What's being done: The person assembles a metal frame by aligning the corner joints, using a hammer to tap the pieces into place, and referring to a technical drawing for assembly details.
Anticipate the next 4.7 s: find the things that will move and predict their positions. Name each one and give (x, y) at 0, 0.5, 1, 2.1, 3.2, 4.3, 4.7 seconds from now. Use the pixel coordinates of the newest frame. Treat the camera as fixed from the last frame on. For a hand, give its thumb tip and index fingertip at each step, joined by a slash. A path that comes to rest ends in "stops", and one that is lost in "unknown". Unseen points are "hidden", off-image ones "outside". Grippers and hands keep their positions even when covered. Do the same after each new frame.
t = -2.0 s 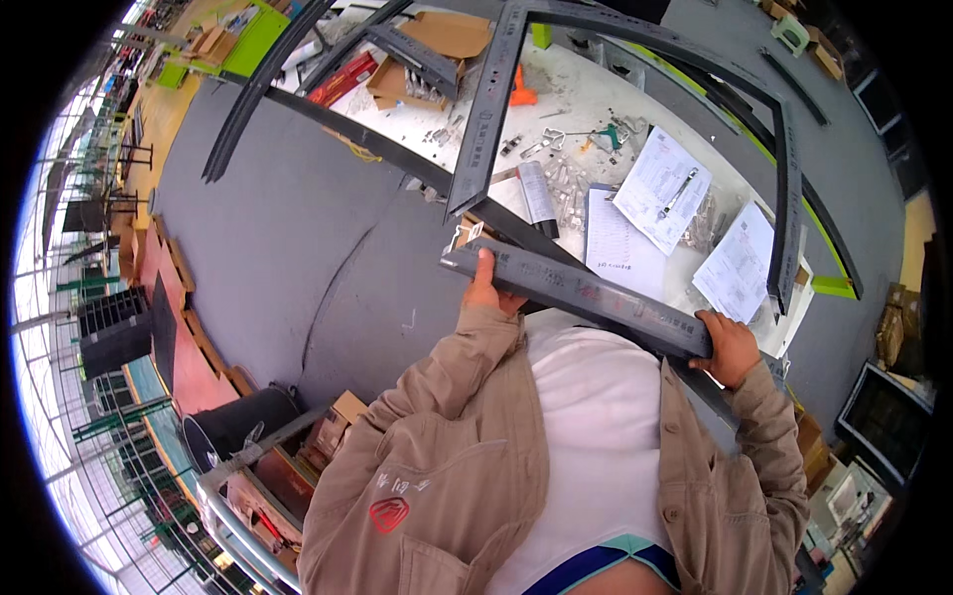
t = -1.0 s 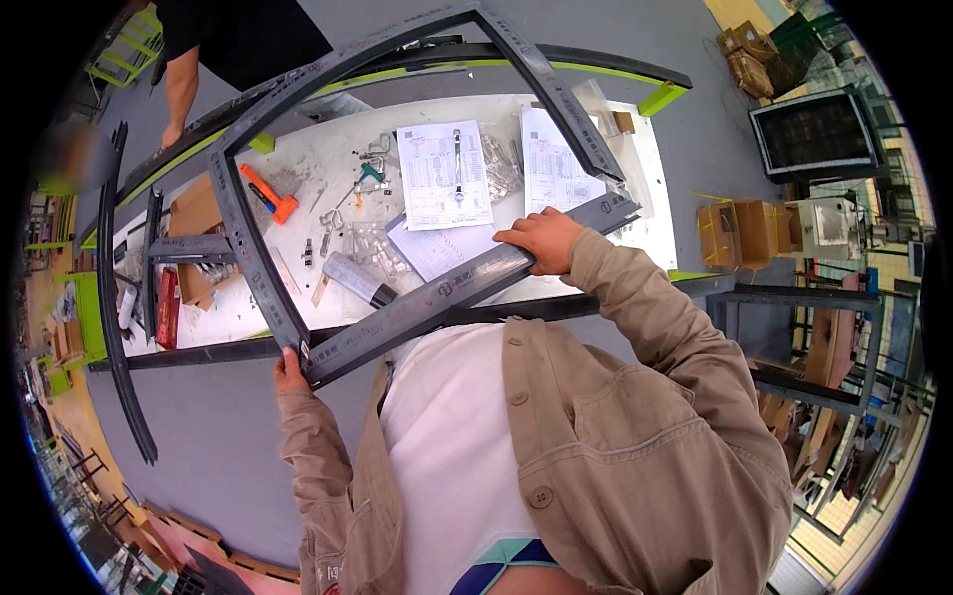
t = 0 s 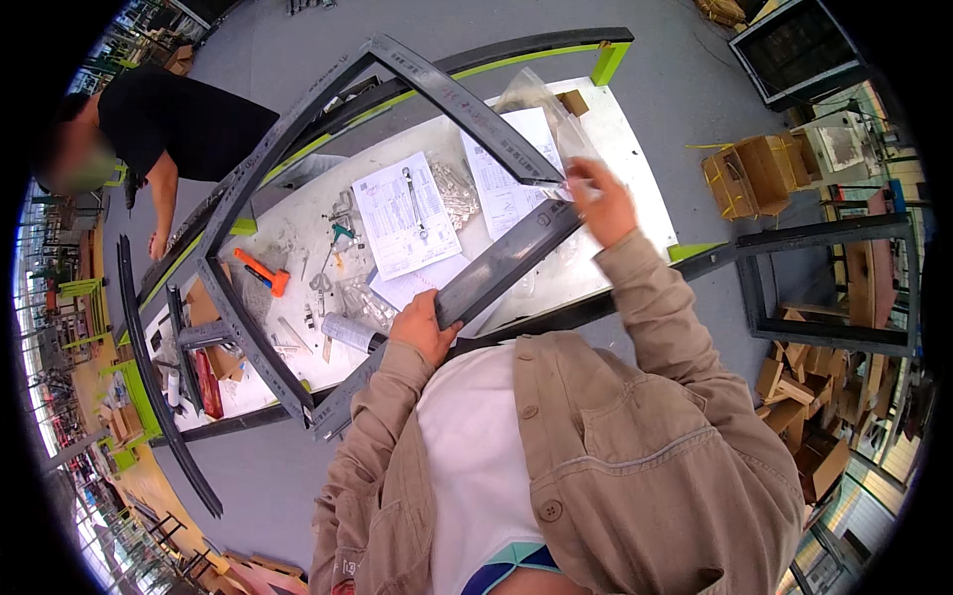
dark gray metal profile bar: (474, 290) (474, 286) (469, 289) (408, 325) (383, 356) stops
dark gray metal window frame: (272, 144) (278, 137) (277, 139) (260, 163) (259, 165) (267, 315) (258, 307)
left hand: (458, 324)/(433, 291) (458, 324)/(432, 293) (454, 322)/(429, 293) (460, 302)/(438, 280) (285, 356)/(287, 345) stops
right hand: (568, 194)/(566, 170) (552, 159)/(553, 144) (512, 173)/(502, 127) (491, 271)/(444, 227) (402, 360)/(374, 341) (391, 342)/(378, 340) (390, 344)/(376, 340)

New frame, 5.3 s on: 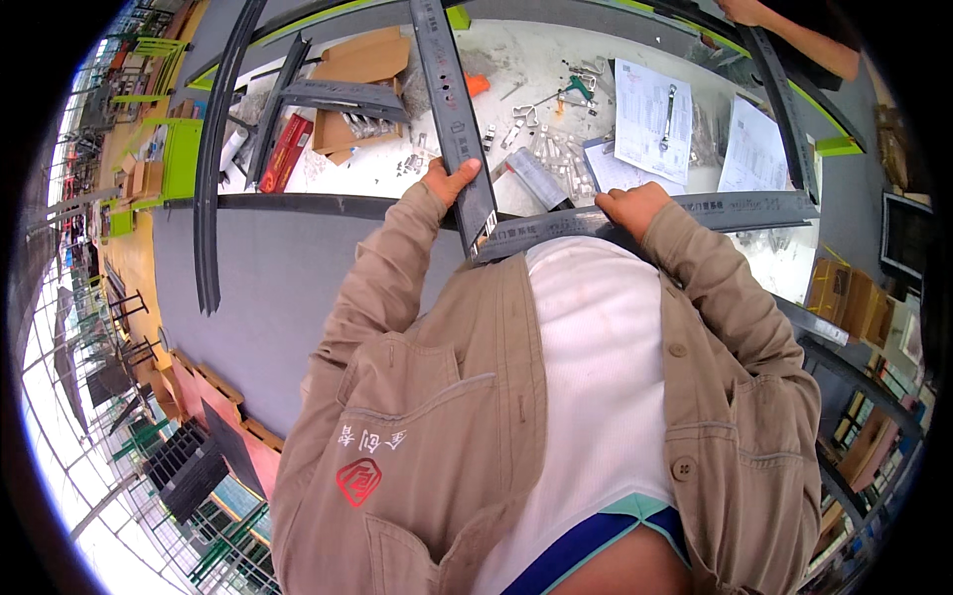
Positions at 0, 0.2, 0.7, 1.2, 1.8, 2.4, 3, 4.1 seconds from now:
dark gray metal profile bar: (610, 220) (597, 221) (601, 217) (682, 210) (790, 221) stops
dark gray metal window frame: (447, 89) (451, 90) (449, 82) outside outside outside outside outside
left hand: (478, 162)/(450, 161) (484, 162)/(452, 165) (485, 164)/(456, 165) (460, 162)/(434, 154) (754, 235)/(758, 193) (781, 218)/(775, 188) (780, 220)/(768, 183) (767, 179)/(754, 167)
right hand: (623, 214)/(611, 204) (605, 213)/(593, 206) (592, 222)/(586, 209) (592, 221)/(577, 195) (803, 168)/(797, 160) (792, 162)/(780, 156) (784, 164)/(772, 148) (794, 162)/(777, 153)

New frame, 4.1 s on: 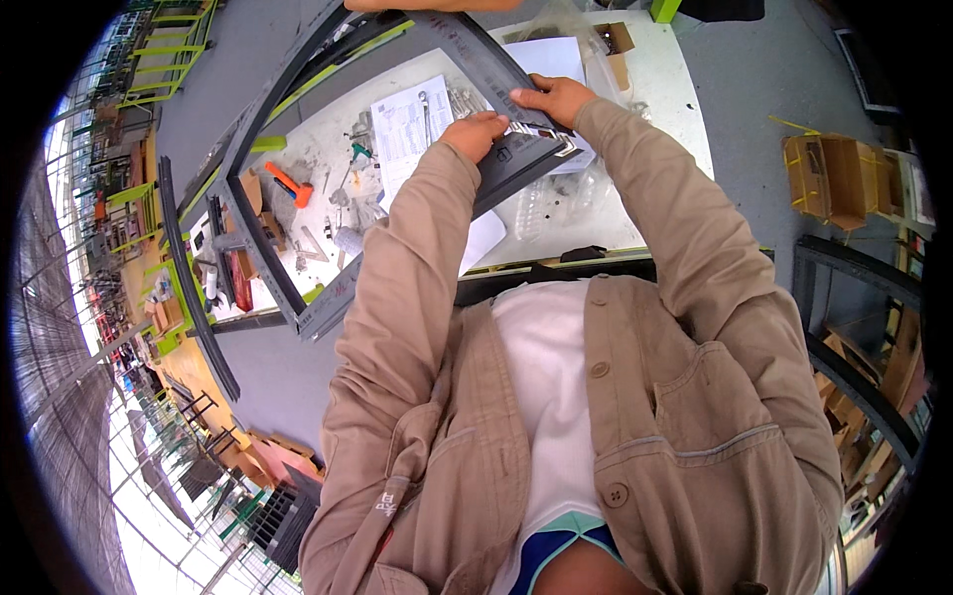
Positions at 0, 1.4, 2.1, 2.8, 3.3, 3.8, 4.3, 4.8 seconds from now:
dark gray metal profile bar: (485, 184) (420, 214) (403, 221) (346, 235) (346, 235) (446, 229) (501, 253) (480, 263)
dark gray metal window frame: (283, 77) (282, 75) (268, 87) (254, 90) (286, 67) (279, 54) (292, 62) (272, 59)
left hand: (510, 131)/(504, 123) (522, 196)/(482, 142) (529, 180)/(488, 156) (445, 137)/(420, 118) (285, 51)/(275, 50) (297, 41)/(299, 58) (293, 44)/(298, 61) (290, 45)/(292, 61)
right hand: (508, 93)/(529, 83) (509, 98)/(522, 94) (495, 94)/(522, 75) (626, 127)/(625, 119) (618, 224)/(595, 213) (601, 215)/(582, 195) (631, 243)/(610, 220) (591, 208)/(569, 197)

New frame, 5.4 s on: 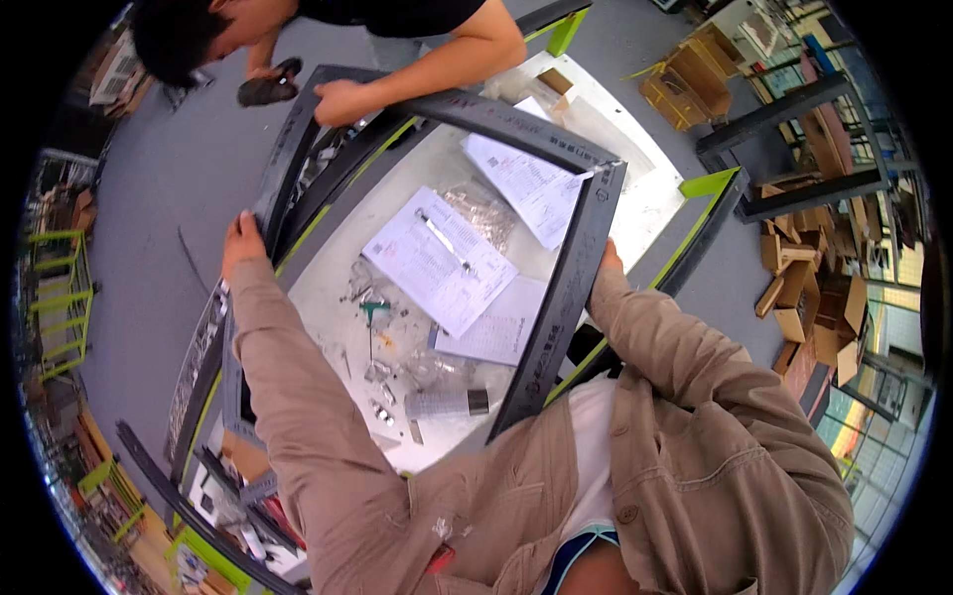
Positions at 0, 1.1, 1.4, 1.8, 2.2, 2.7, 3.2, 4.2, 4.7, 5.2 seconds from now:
dark gray metal profile bar: (551, 330) (513, 389) (516, 387) (510, 367) (500, 372) (501, 381) (519, 342) (525, 322) (536, 321) (538, 328)
dark gray metal window frame: (261, 223) (368, 527) (342, 519) (351, 513) (346, 496) (352, 503) (282, 417) (267, 254) (305, 159) (318, 140)
left hand: (245, 210)/(238, 221) (356, 451)/(325, 462) (345, 426)/(304, 448) (336, 431)/(297, 441) (330, 434)/(293, 434) (338, 441)/(304, 444) (342, 436)/(311, 439) (318, 407)/(281, 412) (218, 192)/(216, 199) (213, 167)/(213, 176)
right hand: (607, 235)/(583, 236) (537, 400)/(534, 382) (504, 454)/(493, 442) (516, 478)/(508, 469) (472, 498)/(457, 488) (465, 505)/(452, 499) (485, 492)/(466, 490) (590, 268)/(581, 258) (583, 247)/(573, 236) (611, 257)/(603, 247)

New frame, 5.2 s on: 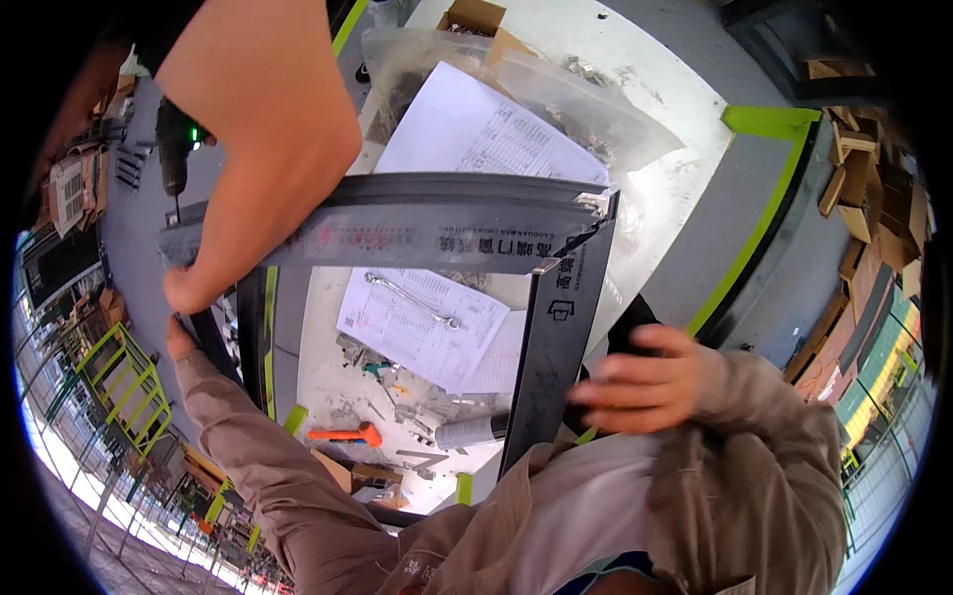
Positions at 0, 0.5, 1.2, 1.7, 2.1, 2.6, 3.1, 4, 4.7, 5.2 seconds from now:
dark gray metal profile bar: (539, 394) (523, 429) (523, 382) (528, 379) (527, 381) (526, 285) (513, 421) (508, 490) stops
dark gray metal window frame: (209, 335) (202, 325) (209, 388) (228, 411) (232, 430) (250, 429) (256, 455) (247, 397) stops
left hand: (172, 305)/(179, 303) (167, 311)/(175, 306) (569, 359)/(495, 321) (564, 343)/(501, 325) (561, 348)/(492, 319) (558, 301)/(515, 236) (582, 336)/(561, 298) (413, 462)/(390, 456) (364, 402)/(363, 405) (373, 405)/(366, 411)
right hand: (590, 409)/(574, 406) (515, 404)/(498, 393) (423, 77)/(417, 104) (409, 162)/(417, 198) (508, 145)/(499, 142) (673, 251)/(657, 227) (688, 250)/(680, 237) (613, 344)/(606, 330) (581, 424)/(590, 413) (577, 420)/(579, 406)

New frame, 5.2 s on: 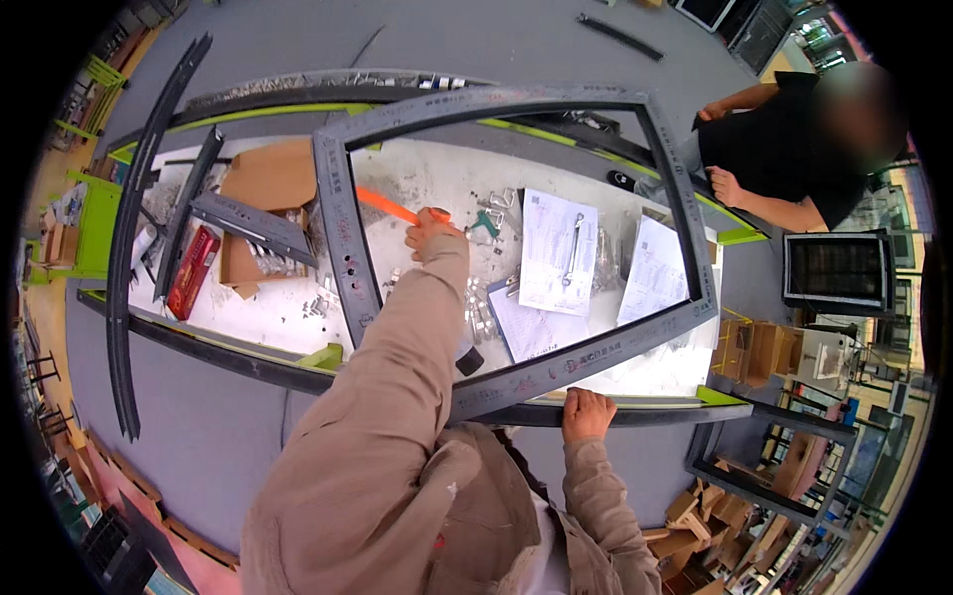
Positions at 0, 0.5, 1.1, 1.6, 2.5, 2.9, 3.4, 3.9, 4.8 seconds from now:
dark gray metal profile bar: (551, 370) (551, 370) (584, 310) (583, 312) (584, 314) (588, 315) (593, 317) (597, 314) (589, 316)
dark gray metal window frame: (491, 101) (491, 101) (502, 85) (501, 79) (499, 77) (501, 79) (499, 80) (500, 78) (493, 83)
orange mallet: (405, 213) (691, 380) (753, 340) (729, 323) (725, 324) (750, 320) (742, 323) (728, 325) (729, 330)
left hand: (440, 225)/(427, 219) (647, 407)/(625, 340) (684, 279)/(664, 270) (686, 282)/(655, 279) (678, 282)/(649, 280) (681, 285)/(650, 283) (685, 285)/(655, 284) stops
right hand: (573, 395)/(573, 392) (682, 394)/(713, 364) (726, 364)/(714, 358) (714, 350)/(700, 342) (708, 352)/(697, 340) (724, 345)/(713, 335) (724, 348)/(712, 338) (713, 351)/(701, 341) (715, 353)/(704, 342)

